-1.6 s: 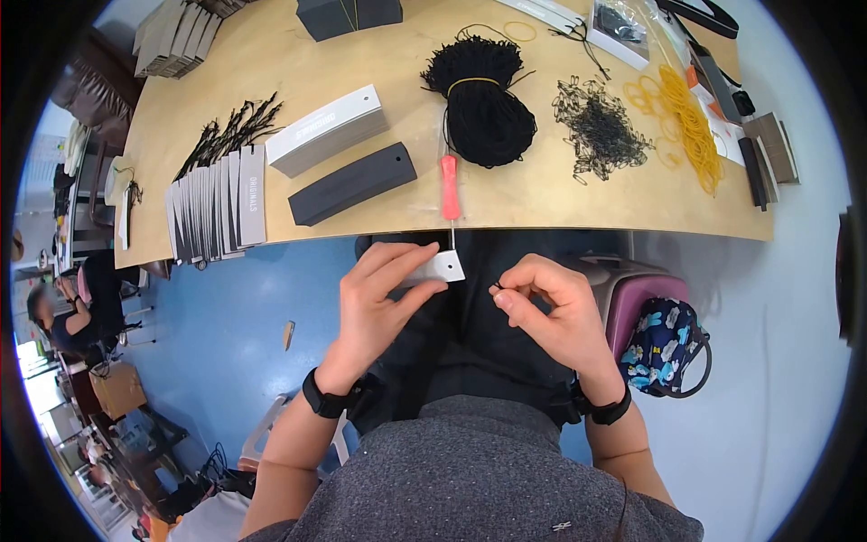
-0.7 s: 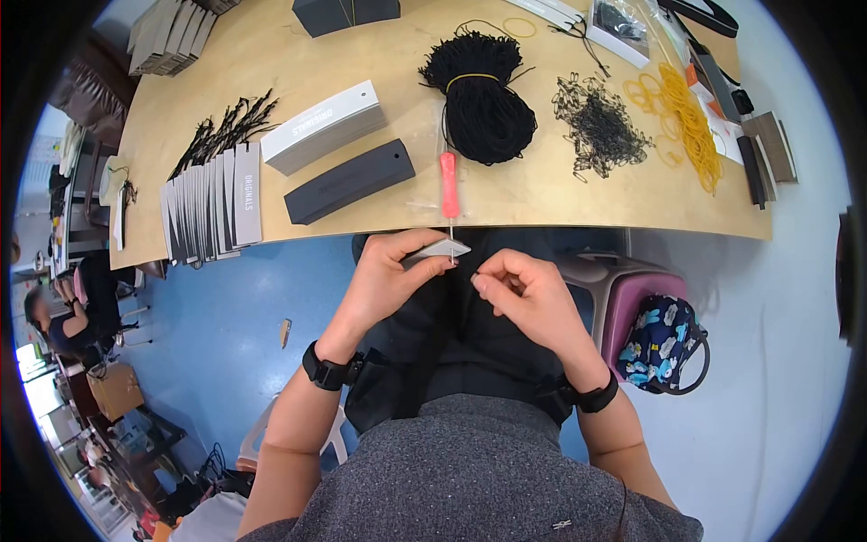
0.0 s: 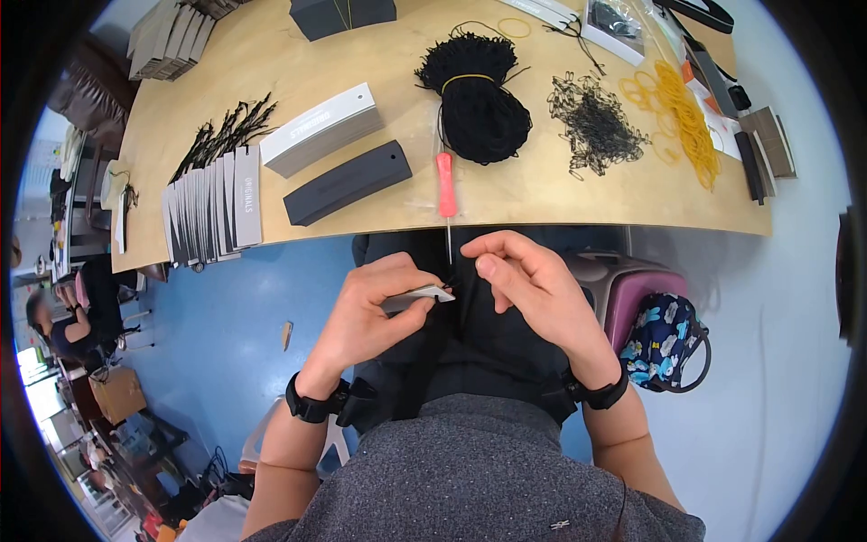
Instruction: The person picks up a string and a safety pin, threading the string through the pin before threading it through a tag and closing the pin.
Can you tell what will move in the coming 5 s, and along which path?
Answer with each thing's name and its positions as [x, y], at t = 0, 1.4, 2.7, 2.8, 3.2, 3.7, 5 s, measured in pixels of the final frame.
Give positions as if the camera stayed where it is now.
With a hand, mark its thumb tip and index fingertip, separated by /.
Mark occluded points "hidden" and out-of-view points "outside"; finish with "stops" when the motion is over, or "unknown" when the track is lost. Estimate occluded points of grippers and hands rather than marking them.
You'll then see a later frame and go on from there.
light grey paper tag: [417, 297] [422, 286] [226, 205] stops
black string: [448, 286] [448, 293] [233, 141] hidden hidden hidden hidden
black string: hidden hidden hidden hidden [470, 233] [453, 214] [492, 281]
left hand: [422, 303]/[439, 287] [427, 300]/[442, 282] [207, 198]/[193, 166] [237, 210]/[226, 177] [448, 197]/[489, 206] [447, 224]/[475, 230] [490, 289]/[493, 297]
right hand: [477, 264]/[467, 255] [459, 302]/[463, 301] [506, 174]/[509, 159] [502, 161]/[506, 149] [483, 289]/[476, 267] [504, 272]/[511, 251] [504, 286]/[506, 273]

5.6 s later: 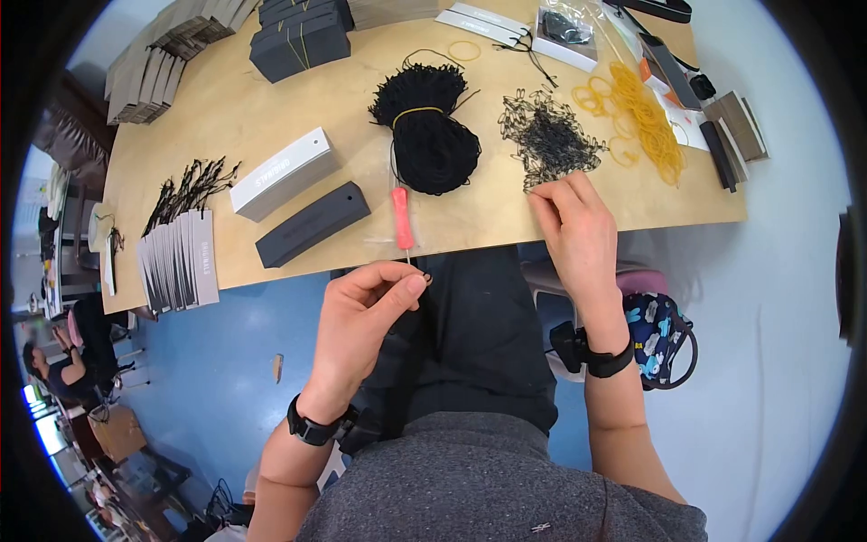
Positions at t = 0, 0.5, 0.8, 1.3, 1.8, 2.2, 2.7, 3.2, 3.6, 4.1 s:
black string: [428, 279] [425, 283] [422, 284] [422, 282] [421, 281] [426, 290] [425, 292] [434, 293] [431, 305] [427, 300]
small black safety pin: hidden [454, 281] [434, 285] [428, 284] [429, 279] [427, 289] [426, 296] [436, 293] hidden hidden
left hand: [419, 280]/[424, 275] [416, 284]/[420, 277] [415, 289]/[417, 282] [414, 283]/[416, 279] [409, 282]/[417, 278] [415, 288]/[423, 283] [410, 293]/[417, 281] [423, 296]/[427, 288] [418, 297]/[431, 302] [422, 306]/[423, 301]
right hand: [539, 200]/[545, 196] [457, 262]/[461, 285] [438, 268]/[442, 300] [433, 272]/[434, 303] [437, 286]/[438, 275] [447, 295]/[443, 281] [443, 294]/[447, 289] [442, 299]/[451, 286] [445, 303]/[439, 288] [444, 308]/[440, 292]

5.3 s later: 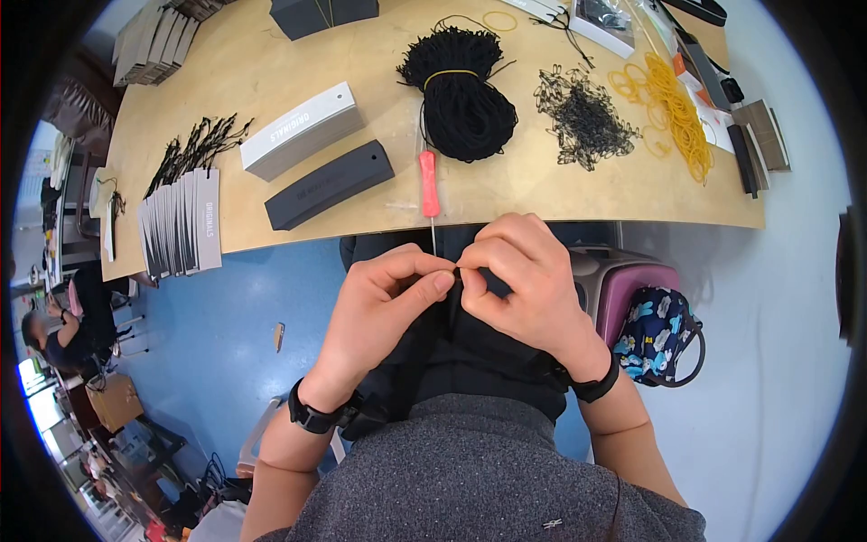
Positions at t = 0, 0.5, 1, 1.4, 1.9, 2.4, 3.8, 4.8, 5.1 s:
light grey paper tag: hidden hidden hidden hidden hidden hidden [333, 164] [415, 264] [417, 256]
black string: [455, 271] [462, 269] [456, 269] [459, 267] [457, 270] [464, 216] [475, 276] [455, 297] [450, 267]
small black safety pin: [457, 266] [464, 267] [460, 269] [463, 263] [472, 262] [479, 215] hidden hidden hidden
left hand: [450, 280]/[454, 273] [457, 275]/[460, 269] [449, 270]/[451, 271] [449, 275]/[454, 268] [443, 276]/[453, 267] [417, 255]/[421, 248] [338, 180]/[333, 148] [419, 276]/[423, 247] [425, 269]/[426, 245]
right hand: [474, 270]/[478, 265] [475, 271]/[480, 261] [473, 275]/[473, 265] [477, 270]/[480, 261] [484, 266]/[491, 259] [530, 222]/[534, 183] [483, 286]/[484, 281] [465, 304]/[465, 299] [459, 270]/[456, 274]

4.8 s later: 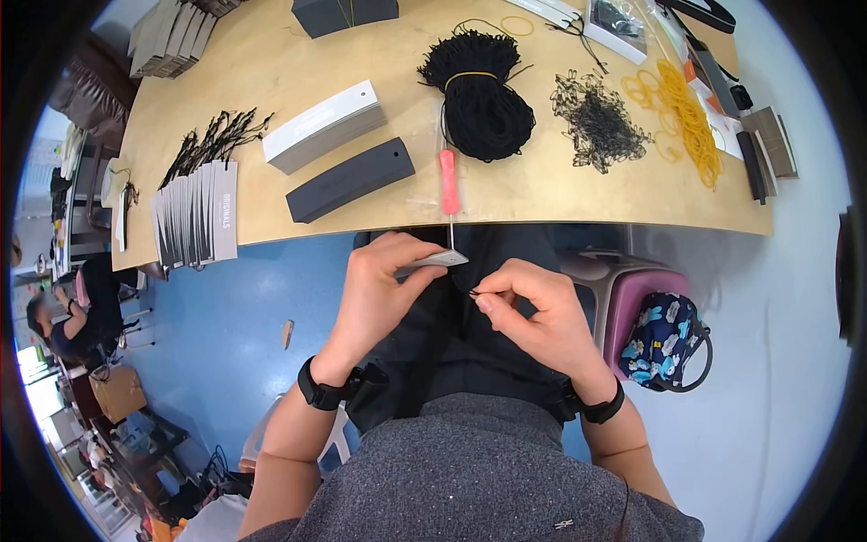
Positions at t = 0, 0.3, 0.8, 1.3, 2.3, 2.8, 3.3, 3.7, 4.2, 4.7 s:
light grey paper tag: [433, 260] [436, 252] [421, 292] [423, 289] [446, 273] [437, 271] [420, 342] [194, 191] [233, 203] [233, 203]
black string: [473, 293] [467, 264] [451, 281] [485, 295] [467, 301] [485, 271] [496, 281] [191, 129] hidden hidden
left hand: [437, 272]/[441, 243] [442, 265]/[444, 241] [427, 301]/[442, 282] [432, 303]/[442, 287] [421, 285]/[447, 255] [430, 285]/[445, 249] [408, 347]/[439, 291] [195, 177]/[181, 136] [270, 217]/[268, 182] [458, 187]/[494, 200]
right hand: [482, 300]/[482, 294] [476, 268]/[472, 271] [479, 283]/[466, 264] [518, 273]/[510, 309] [460, 302]/[441, 313] [477, 268]/[470, 275] [543, 236]/[529, 245] [480, 299]/[463, 286] [508, 165]/[511, 151] [486, 301]/[479, 280]

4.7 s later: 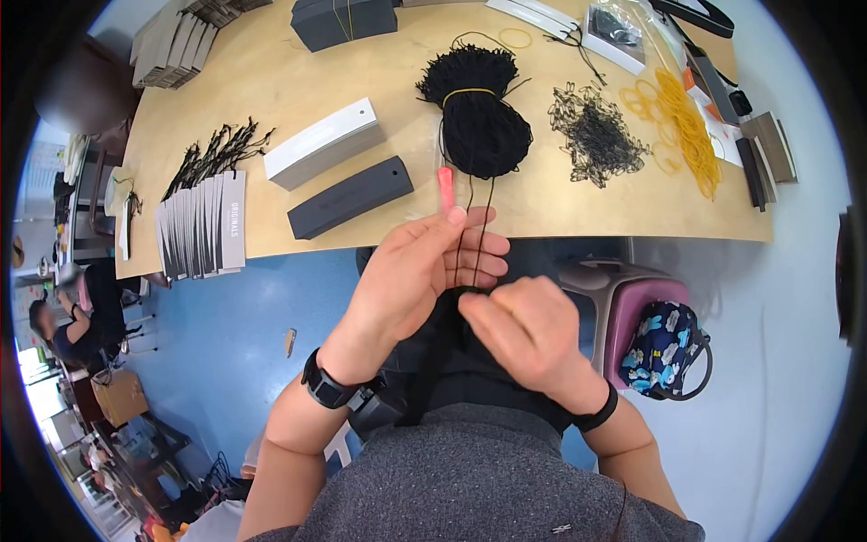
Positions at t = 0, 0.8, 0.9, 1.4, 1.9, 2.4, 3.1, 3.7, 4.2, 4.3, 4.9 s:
black string: [474, 244] [487, 274] [473, 274] [485, 294] [487, 280] [474, 270] [480, 260] [478, 259] stops
small black safety pin: hidden hidden hidden hidden hidden [592, 186] [497, 264] [482, 263] [479, 265] stops
left hand: [455, 206]/[491, 218] [469, 274]/[486, 276] [460, 269]/[479, 267] [479, 286]/[493, 281] [475, 283]/[477, 275] [465, 273]/[468, 266] [469, 263]/[474, 258] [470, 265]/[476, 261] [467, 273]/[469, 271] [467, 272]/[470, 269] [460, 284]/[467, 262]
right hand: [482, 318]/[476, 298] [509, 272]/[506, 257] [503, 310]/[504, 300] [498, 277]/[502, 261] [524, 258]/[535, 244] [599, 190]/[604, 190] [507, 247]/[518, 241] [489, 264]/[500, 258] [495, 278]/[491, 260] [492, 276]/[495, 263] [481, 294]/[494, 289]

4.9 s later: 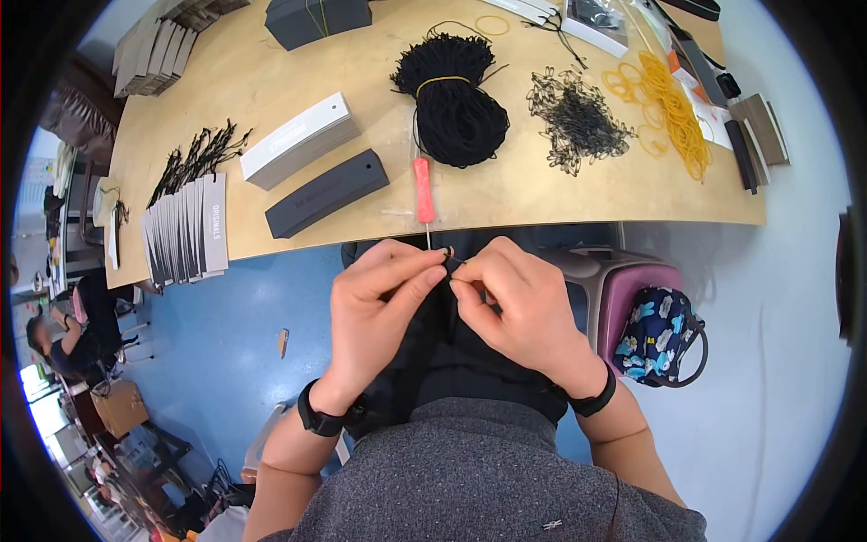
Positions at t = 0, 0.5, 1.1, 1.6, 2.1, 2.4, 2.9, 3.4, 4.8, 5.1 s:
light grey paper tag: hidden hidden hidden hidden hidden hidden hidden hidden [293, 121] [336, 179]
black string: [450, 253] [447, 277] [438, 273] [446, 285] [442, 286] [442, 276] [444, 278] [449, 268] hidden hidden
small black safety pin: [458, 262] [458, 281] [441, 274] [442, 275] [444, 276] [444, 276] [448, 273] [466, 268] hidden hidden
left hand: [437, 276]/[444, 253] [439, 286]/[446, 278] [435, 281]/[443, 277] [436, 283]/[443, 279] [438, 293]/[443, 293] [431, 280]/[430, 276] [431, 285]/[440, 272] [417, 286]/[435, 264] [305, 140]/[294, 108] [337, 194]/[331, 160]
right hand: [460, 286]/[473, 281] [473, 295]/[474, 277] [462, 288]/[454, 266] [471, 282]/[454, 265] [459, 295]/[461, 285] [461, 277]/[466, 264] [466, 284]/[464, 275] [491, 274]/[496, 265] [463, 294]/[468, 292] [457, 296]/[464, 291]

